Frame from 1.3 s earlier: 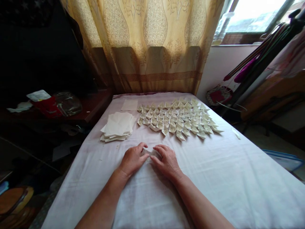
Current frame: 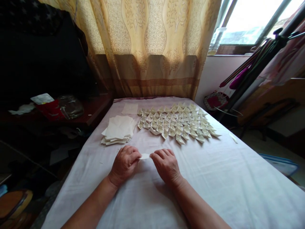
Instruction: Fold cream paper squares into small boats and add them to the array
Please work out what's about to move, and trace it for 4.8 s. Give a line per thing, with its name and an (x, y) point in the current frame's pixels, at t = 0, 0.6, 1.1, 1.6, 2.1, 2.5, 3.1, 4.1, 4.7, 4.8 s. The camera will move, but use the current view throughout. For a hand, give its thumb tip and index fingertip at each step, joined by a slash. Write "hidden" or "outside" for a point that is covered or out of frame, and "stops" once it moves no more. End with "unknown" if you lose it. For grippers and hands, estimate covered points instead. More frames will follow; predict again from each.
folded cream paper: (145, 156) (145, 164) (145, 163) (145, 163) (145, 163) (146, 162) (145, 163) (150, 160) (148, 152) (148, 152)
left hand: (138, 157)/(141, 159) (138, 170)/(136, 173) (136, 165)/(135, 168) (138, 164)/(136, 168) (137, 166)/(140, 166) (140, 165)/(140, 165) (135, 165)/(137, 162) (145, 163)/(145, 163) (147, 151)/(149, 157) (147, 151)/(149, 157)
right hand: (152, 156)/(151, 158) (153, 166)/(152, 168) (154, 161)/(156, 165) (154, 162)/(156, 166) (152, 164)/(149, 166) (151, 163)/(151, 165) (155, 163)/(155, 164) (154, 164)/(151, 156) (152, 152)/(149, 153) (153, 151)/(149, 149)

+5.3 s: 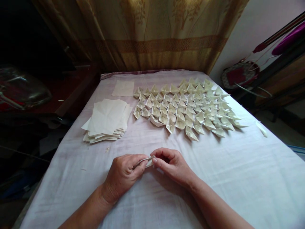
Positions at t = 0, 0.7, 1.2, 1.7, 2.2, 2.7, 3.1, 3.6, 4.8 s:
folded cream paper: (148, 162) (142, 169) (141, 170) (143, 169) (145, 164) (148, 150) (148, 151) (150, 149) (147, 148)
left hand: (145, 162)/(150, 160) (146, 160)/(149, 160) (147, 159)/(147, 160) (144, 159)/(143, 155) (146, 161)/(145, 150) (140, 151)/(135, 150) (136, 151)/(135, 150) (139, 160)/(140, 150) (138, 154)/(136, 156)
right hand: (152, 159)/(150, 161) (153, 159)/(152, 162) (153, 163)/(146, 162) (156, 158)/(151, 161) (156, 161)/(157, 166) (160, 153)/(163, 160) (159, 155)/(162, 163) (162, 149)/(164, 156) (160, 151)/(157, 154)

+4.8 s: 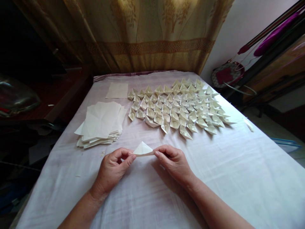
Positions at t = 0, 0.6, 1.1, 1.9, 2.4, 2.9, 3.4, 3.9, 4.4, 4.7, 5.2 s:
left hand: (134, 156)/(132, 159) (134, 151)/(128, 151) (134, 150)/(129, 149) (133, 148)/(129, 151) (133, 149)/(133, 152) (133, 153)/(130, 151) (133, 152)/(133, 151) (135, 152)/(134, 152) (135, 153)/(135, 150) (134, 154)/(137, 152) (134, 156)/(138, 151)

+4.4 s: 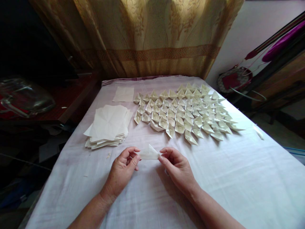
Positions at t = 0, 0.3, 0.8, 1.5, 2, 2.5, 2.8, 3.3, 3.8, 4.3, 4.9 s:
folded cream paper: (150, 153) (149, 153) (148, 155) (145, 156) (147, 157) (143, 158) (143, 155) (144, 157) (143, 159) (146, 166) (149, 168)
left hand: (141, 156)/(140, 153) (140, 157)/(142, 155) (140, 159)/(143, 154) (139, 161)/(143, 153) (140, 160)/(144, 161) (142, 158)/(145, 166) (147, 160)/(147, 162) (148, 165)/(147, 156) (147, 161)/(144, 159) (151, 164)/(149, 163) (151, 162)/(149, 164)
right hand: (158, 157)/(159, 155) (158, 158)/(156, 157) (159, 158)/(156, 160) (154, 159)/(151, 157) (156, 158)/(152, 158) (152, 165)/(144, 160) (152, 163)/(143, 159) (154, 159)/(151, 154) (150, 165)/(146, 158) (152, 161)/(150, 162) (151, 161)/(150, 166)

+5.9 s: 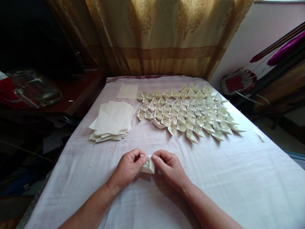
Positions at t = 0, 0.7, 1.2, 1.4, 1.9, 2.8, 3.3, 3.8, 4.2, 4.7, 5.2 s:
folded cream paper: (149, 164) (150, 160) (148, 158) (149, 156) (149, 156) (149, 159) (149, 160) (149, 156) stops
left hand: (152, 156)/(147, 162) (151, 158)/(147, 151) (144, 154)/(146, 148) (148, 158)/(150, 158) (150, 160)/(150, 157) (145, 163)/(148, 158) (145, 164)/(148, 158) (145, 159)/(147, 159) (148, 158)/(149, 156) (149, 156)/(152, 150) (148, 156)/(151, 148)
right hand: (152, 157)/(155, 166) (155, 156)/(156, 164) (155, 155)/(154, 162) (155, 155)/(155, 160) (155, 155)/(156, 158) (155, 157)/(147, 149) (154, 158)/(146, 150) (149, 159)/(149, 151) (154, 157)/(154, 150) (156, 152)/(155, 151) (154, 149)/(156, 151)

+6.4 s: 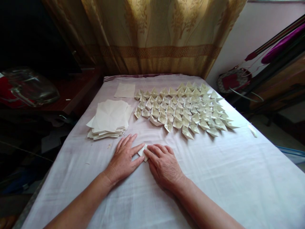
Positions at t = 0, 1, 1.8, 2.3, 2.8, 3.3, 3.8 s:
left hand: (142, 156)/(144, 144) (142, 153)/(142, 154) (140, 150)/(138, 152) (140, 149)/(138, 151) (139, 149)/(140, 149) (139, 149)/(142, 149) (145, 148)/(144, 144)
right hand: (149, 160)/(143, 152) (149, 154)/(148, 155) (148, 148)/(153, 153) stops

